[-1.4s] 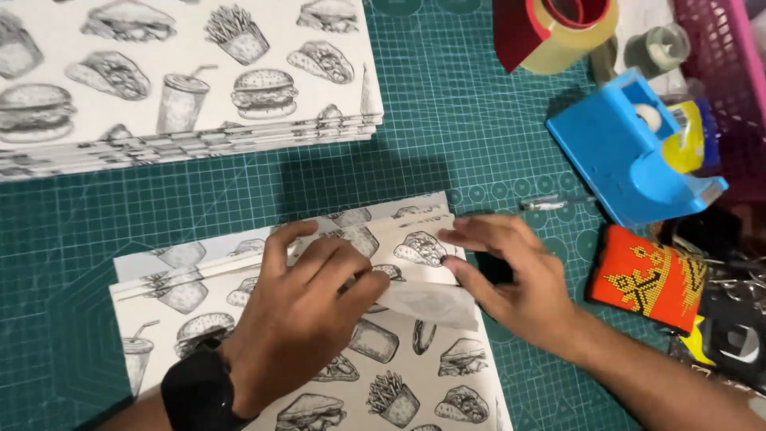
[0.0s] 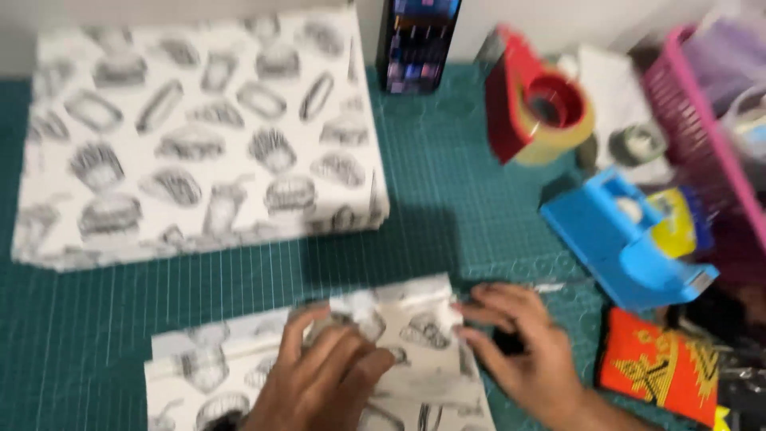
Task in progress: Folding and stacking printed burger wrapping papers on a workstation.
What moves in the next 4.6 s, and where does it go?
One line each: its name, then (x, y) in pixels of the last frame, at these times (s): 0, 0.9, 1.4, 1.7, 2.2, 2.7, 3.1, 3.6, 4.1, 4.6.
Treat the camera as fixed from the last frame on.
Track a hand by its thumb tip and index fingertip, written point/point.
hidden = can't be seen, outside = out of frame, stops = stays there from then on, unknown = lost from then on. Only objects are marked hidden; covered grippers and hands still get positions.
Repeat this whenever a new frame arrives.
fast-food printed wrapping paper: (321, 401) (322, 394) (322, 391) (322, 393) (321, 396) (325, 412) (325, 411) outside outside outside
left hand: (402, 400)/(391, 361) (430, 417)/(391, 370) (379, 359)/(383, 363) (389, 385)/(387, 363) (381, 363)/(377, 338) (374, 367)/(386, 359) (367, 362)/(386, 362) (347, 365)/(381, 369) (388, 376)/(384, 374) (377, 384)/(381, 403)
right hand: (461, 337)/(480, 295) (458, 339)/(466, 306) (456, 339)/(468, 299) (463, 351)/(477, 322) (457, 344)/(466, 310) (456, 340)/(465, 305) (459, 336)/(464, 299) (465, 347)/(471, 330) (490, 354)/(487, 336) (459, 359)/(466, 331)

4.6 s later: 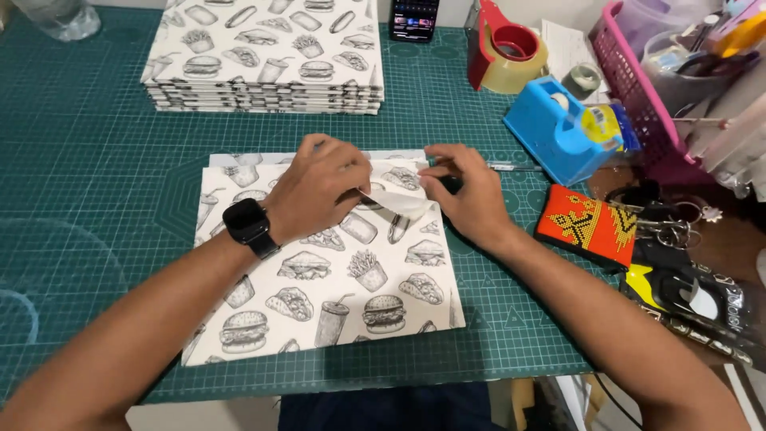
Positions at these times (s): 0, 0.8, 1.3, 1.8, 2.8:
fast-food printed wrapping paper: (323, 251) (332, 256) (360, 237) (320, 249) (312, 195)
left hand: (360, 186)/(362, 191) (361, 189)/(370, 194) (369, 198)/(375, 191) (361, 171)/(370, 165) (366, 169)/(357, 159)
right hand: (422, 181)/(427, 153) (425, 186)/(429, 162) (440, 197)/(425, 188) (416, 179)/(426, 139) (418, 187)/(428, 146)

